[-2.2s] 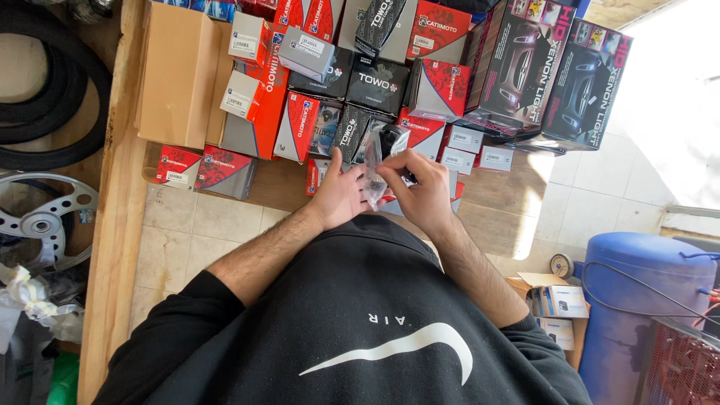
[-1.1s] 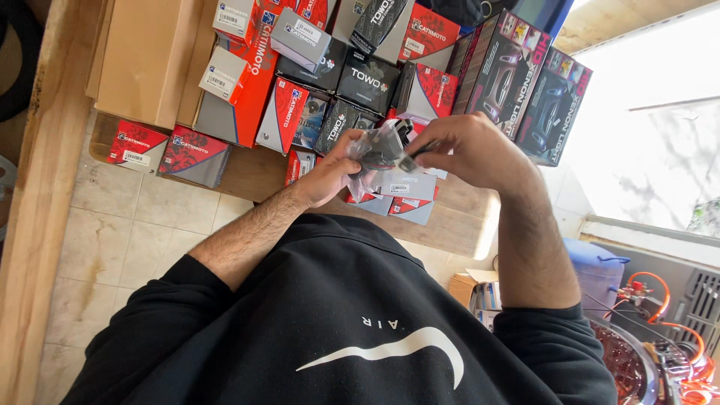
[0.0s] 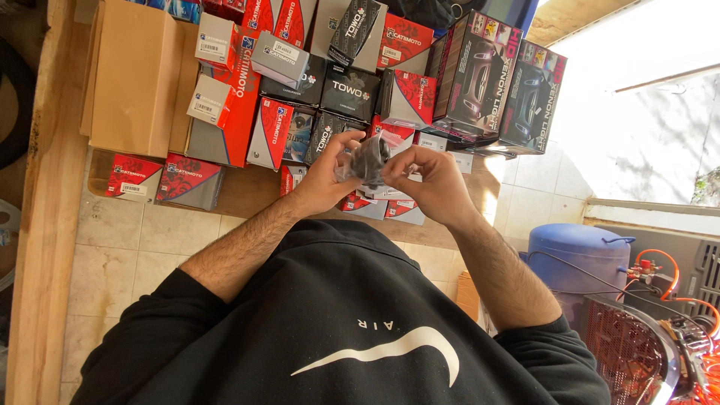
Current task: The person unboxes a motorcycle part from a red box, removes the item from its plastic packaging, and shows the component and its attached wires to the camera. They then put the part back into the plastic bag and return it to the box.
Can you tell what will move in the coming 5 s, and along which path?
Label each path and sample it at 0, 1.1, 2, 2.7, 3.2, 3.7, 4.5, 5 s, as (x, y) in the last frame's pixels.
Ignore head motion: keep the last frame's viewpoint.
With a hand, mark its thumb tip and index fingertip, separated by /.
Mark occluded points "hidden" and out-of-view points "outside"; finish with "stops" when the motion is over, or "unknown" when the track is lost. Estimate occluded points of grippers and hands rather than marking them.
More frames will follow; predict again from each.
red and grey Catimoto box: (385, 191) (385, 191) (385, 191) (385, 191) (388, 188) (391, 176) (392, 177) (368, 206)
black motorcycle part with wires: (369, 161) (401, 148) (371, 220) (403, 234) (438, 220) (408, 199) (419, 199) (394, 233)
clear plastic bag: (363, 162) (415, 147) (369, 217) (402, 236) (438, 216) (408, 201) (420, 200) (395, 230)
left hand: (362, 182)/(362, 135) (389, 185)/(372, 174) (384, 159)/(389, 188) (419, 186)/(425, 186) (379, 212)/(361, 187) (390, 190)/(400, 177) (393, 177)/(400, 175) (379, 187)/(374, 174)
right hand: (379, 182)/(389, 175) (406, 202)/(442, 118) (364, 200)/(348, 178) (401, 208)/(397, 190) (444, 189)/(431, 181) (398, 203)/(408, 189) (399, 204)/(425, 197) (374, 218)/(399, 205)

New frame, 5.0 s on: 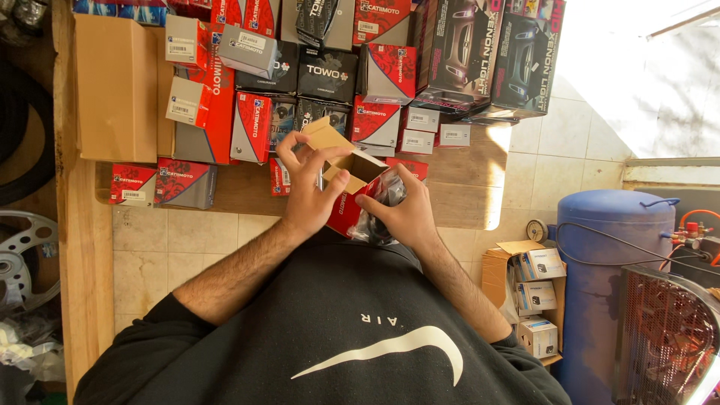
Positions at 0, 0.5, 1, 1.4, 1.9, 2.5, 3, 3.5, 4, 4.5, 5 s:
red and grey Catimoto box: (353, 189) (351, 199) (359, 198) (370, 198) (369, 209) (368, 209) (373, 212) (373, 213) (366, 200) (373, 193) (391, 150)
black motorcycle part with wires: (377, 214) (387, 215) (431, 228) (430, 210) (395, 177) (383, 184) (388, 194) (379, 194) (370, 193) (378, 184) hidden
clear plastic bag: (377, 210) (385, 218) (428, 228) (428, 203) (404, 165) (386, 180) (388, 192) hidden hidden hidden hidden
left hand: (350, 168)/(346, 154) (337, 180)/(340, 164) (355, 186)/(363, 180) (358, 193)/(386, 165) (371, 205)/(391, 181) (374, 194)/(385, 146) (370, 197)/(376, 198) (374, 200)/(377, 179) (364, 168)/(371, 167) (371, 168)/(372, 171) (356, 162)/(340, 135)
right hand: (353, 201)/(380, 184) (376, 214)/(366, 190) (400, 217)/(373, 191) (410, 185)/(400, 168) (412, 133)/(415, 119) (381, 173)/(388, 164) (388, 212)/(385, 194) (377, 209)/(381, 208) (389, 204)/(379, 192) (384, 200)/(419, 161) (430, 158)/(504, 133)

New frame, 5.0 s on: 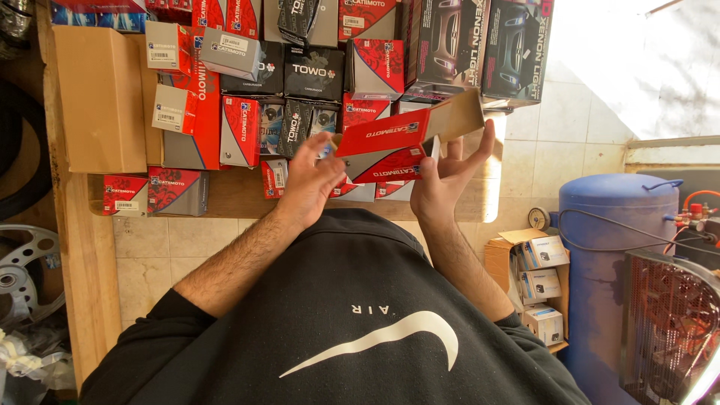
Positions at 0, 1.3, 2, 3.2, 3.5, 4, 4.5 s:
red and grey Catimoto box: (385, 146) (371, 166) (363, 203) (372, 201) (352, 157) (324, 182) (169, 269)
left hand: (346, 163)/(330, 135) (326, 168)/(350, 160) (361, 184)/(358, 174) (374, 193)/(374, 176) (336, 156)/(313, 157) (264, 210)/(278, 166) (105, 324)/(115, 269)
right hand: (421, 156)/(496, 126) (390, 178)/(462, 128) (385, 158)/(380, 149) (387, 189)/(381, 176) (382, 192)/(384, 148) (390, 146)/(340, 123) (199, 248)/(187, 200)

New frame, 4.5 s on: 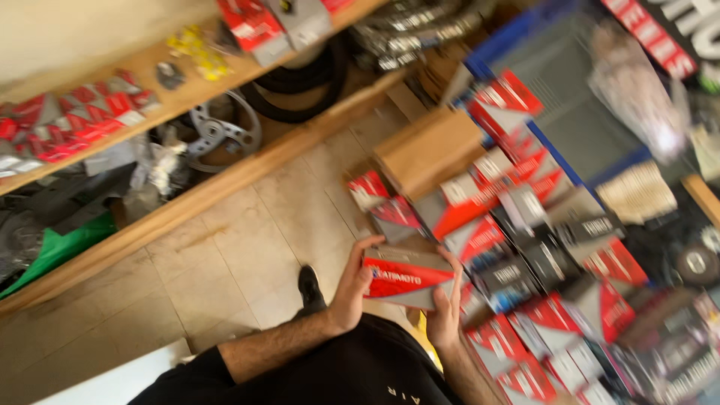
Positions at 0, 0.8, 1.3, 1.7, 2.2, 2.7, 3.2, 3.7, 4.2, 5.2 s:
red and grey Catimoto box: (406, 278) (206, 28) outside outside outside hidden hidden hidden hidden hidden
red and grey Catimoto box: (475, 240) (475, 240) (475, 240) (475, 240) (475, 240) (475, 240) (475, 240) (475, 240) (475, 240) (515, 325)
left hand: (368, 269)/(382, 242) (152, 44)/(150, 29) outside outside outside (231, 96)/(224, 99) (286, 196)/(272, 178) (367, 349)/(354, 331) (474, 274)/(485, 243) (502, 331)/(513, 285)
right hand: (439, 290)/(441, 252) (238, 25)/outside outside outside outside (278, 102)/(287, 110) (310, 334)/(307, 355) outside outside (514, 355)/(525, 330)

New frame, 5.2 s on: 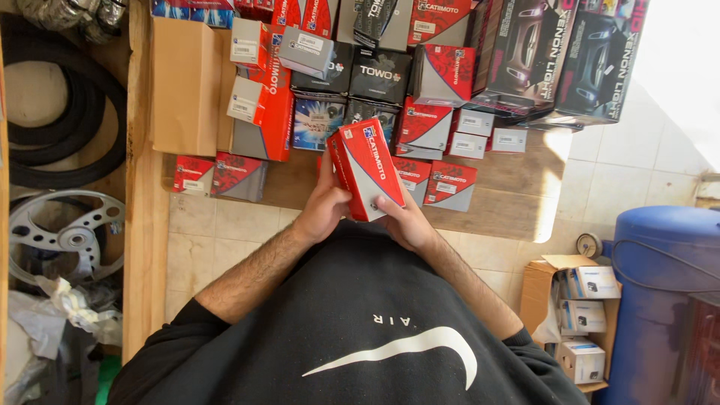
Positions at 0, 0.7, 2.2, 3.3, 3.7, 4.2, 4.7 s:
red and grey Catimoto box: (367, 169) (419, 180) (383, 179) (379, 208) (386, 216) (396, 219) (409, 196)
black ignition switch with cable: hidden hidden hidden hidden (381, 207) (403, 221) (434, 197)
clear plastic bag: hidden hidden hidden hidden hidden (403, 221) (434, 196)
left hand: (349, 193)/(333, 142) (411, 211)/(380, 160) (367, 209)/(361, 144) (389, 216)/(377, 168) (393, 228)/(360, 182) (410, 252)/(378, 203) (421, 232)/(404, 168)
right hand: (378, 196)/(382, 162) (452, 176)/(462, 142) (421, 174)/(421, 148) (391, 239)/(422, 146) (397, 231)/(378, 199) (411, 220)/(420, 212) (442, 198)/(435, 184)

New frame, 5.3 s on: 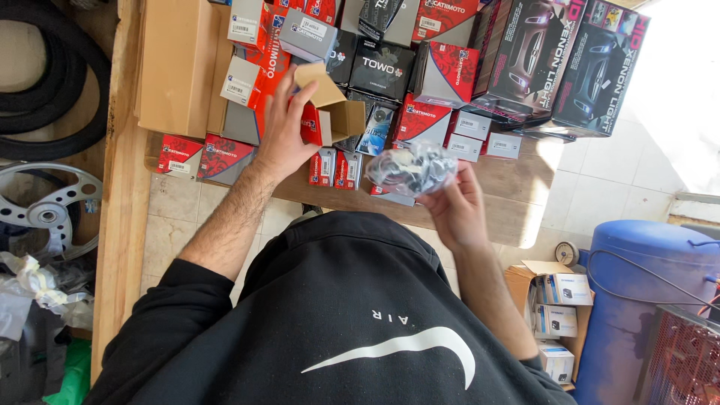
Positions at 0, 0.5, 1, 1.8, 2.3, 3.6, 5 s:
red and grey Catimoto box: (324, 115) (323, 97) stops
black ignition switch with cable: (414, 172) (373, 168) (381, 162) (419, 181) (408, 193) (344, 167) (321, 181)
clear plastic bag: (409, 171) (366, 163) (364, 159) (331, 161) (348, 170) (370, 173) (370, 173)
left hand: (320, 145)/(316, 81) (346, 151)/(346, 138) (318, 146)/(333, 157) (304, 143)/(305, 142) (327, 174)/(317, 169) (338, 146)/(351, 150) (316, 152)/(335, 160)
right hand: (443, 177)/(444, 174) (387, 189)/(398, 184) (422, 168)/(419, 172) (444, 176)/(446, 174) (429, 185)/(429, 184) (423, 177)/(414, 185) (392, 190)/(413, 203)

